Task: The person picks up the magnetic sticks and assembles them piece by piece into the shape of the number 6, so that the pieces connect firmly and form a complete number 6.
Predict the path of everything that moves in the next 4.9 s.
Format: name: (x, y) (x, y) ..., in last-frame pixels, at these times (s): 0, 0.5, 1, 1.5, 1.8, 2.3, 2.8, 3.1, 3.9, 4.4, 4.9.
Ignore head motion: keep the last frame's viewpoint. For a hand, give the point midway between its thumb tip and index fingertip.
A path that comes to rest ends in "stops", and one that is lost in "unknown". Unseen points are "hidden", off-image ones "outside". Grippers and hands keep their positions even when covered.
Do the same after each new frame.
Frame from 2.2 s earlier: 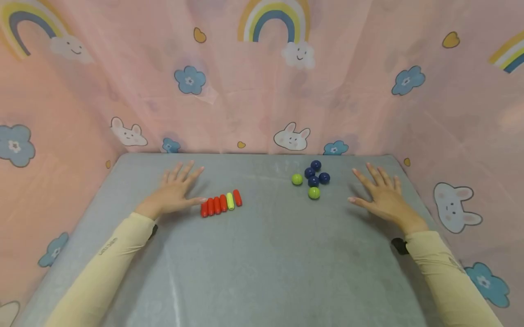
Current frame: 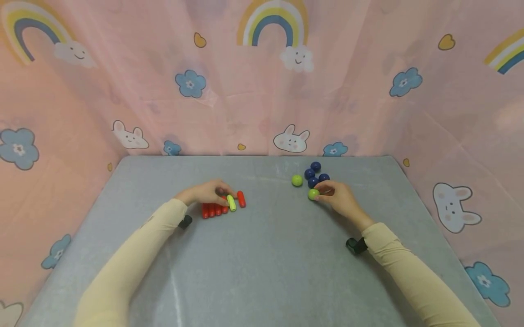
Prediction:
lime green magnetic stick: (232, 203) (232, 203) (233, 203) (233, 203) (233, 203) (241, 201) (255, 204) (264, 204) (280, 209) (284, 210) (285, 212)
lime green magnetic ball: (314, 194) (313, 194) (314, 194) (314, 194) (314, 195) (315, 195) (313, 199) (311, 202) (304, 209) stops
left hand: (241, 201) (241, 202) (240, 204) (240, 203) (240, 203) (248, 203) (262, 204) (269, 204) (286, 209) (289, 210) (291, 212)
right hand: (321, 192) (322, 192) (322, 191) (323, 192) (323, 192) (324, 193) (321, 196) (318, 200) (312, 205) (311, 209) (309, 210)

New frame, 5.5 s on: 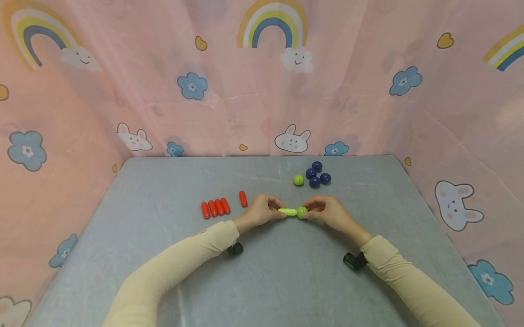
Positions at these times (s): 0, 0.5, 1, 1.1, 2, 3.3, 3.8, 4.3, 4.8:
lime green magnetic ball: (298, 181) (298, 181) (298, 181) (298, 181) (299, 180) (298, 180) (285, 186) (274, 200) (269, 208)
left hand: (293, 212) (293, 211) (294, 185) (295, 181) (306, 177) (304, 180) (292, 186) (281, 199) (276, 207)

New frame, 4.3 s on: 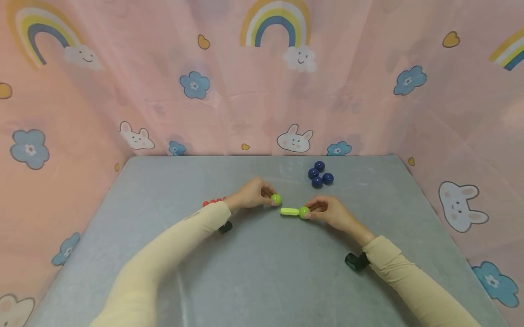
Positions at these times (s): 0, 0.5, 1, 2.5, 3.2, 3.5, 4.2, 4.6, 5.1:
lime green magnetic ball: (276, 200) (271, 208) (273, 212) stops
left hand: (284, 199) (279, 207) (280, 211) (280, 212) (254, 190) (253, 193) (256, 194) (256, 193) (260, 192)

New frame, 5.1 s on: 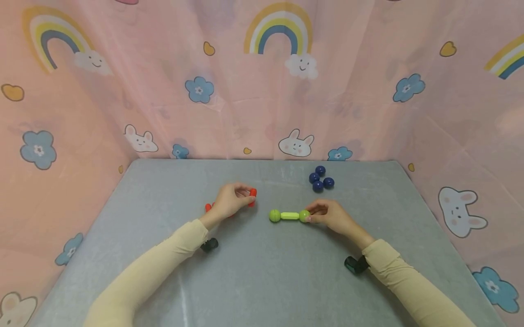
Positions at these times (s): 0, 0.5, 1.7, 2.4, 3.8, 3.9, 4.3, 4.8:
red magnetic stick: (252, 197) (264, 225) (274, 230) stops
left hand: (262, 195) (273, 222) (283, 230) stops
right hand: (313, 214) (312, 213) (313, 214) (313, 214) (312, 214) (312, 214) (315, 208) (335, 178)

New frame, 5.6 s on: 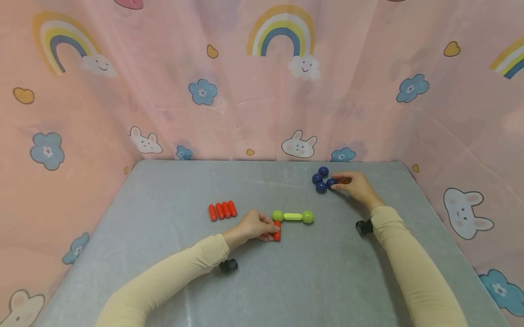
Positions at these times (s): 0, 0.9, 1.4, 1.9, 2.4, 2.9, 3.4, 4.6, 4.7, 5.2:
dark blue magnetic ball: (332, 183) (335, 186) (330, 195) (313, 211) (293, 233) (280, 246) stops
right hand: (338, 181) (341, 184) (336, 195) (321, 210) (300, 233) (288, 245) stops

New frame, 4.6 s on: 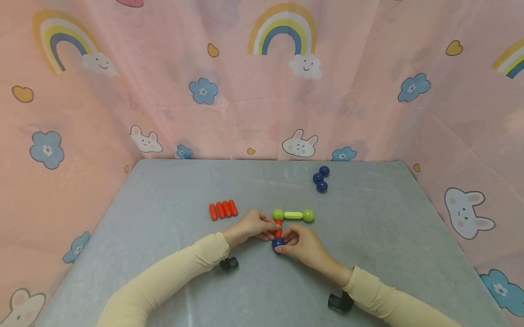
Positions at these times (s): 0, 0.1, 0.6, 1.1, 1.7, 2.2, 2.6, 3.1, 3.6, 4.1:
red magnetic stick: (214, 212) (214, 212) (214, 212) (214, 212) (214, 212) (213, 213) (213, 214) (216, 212) (246, 232) (270, 259)
left hand: (287, 228) (287, 228) (286, 227) (262, 208) (221, 201) (221, 208) (222, 208) (224, 207) (255, 227) (279, 254)

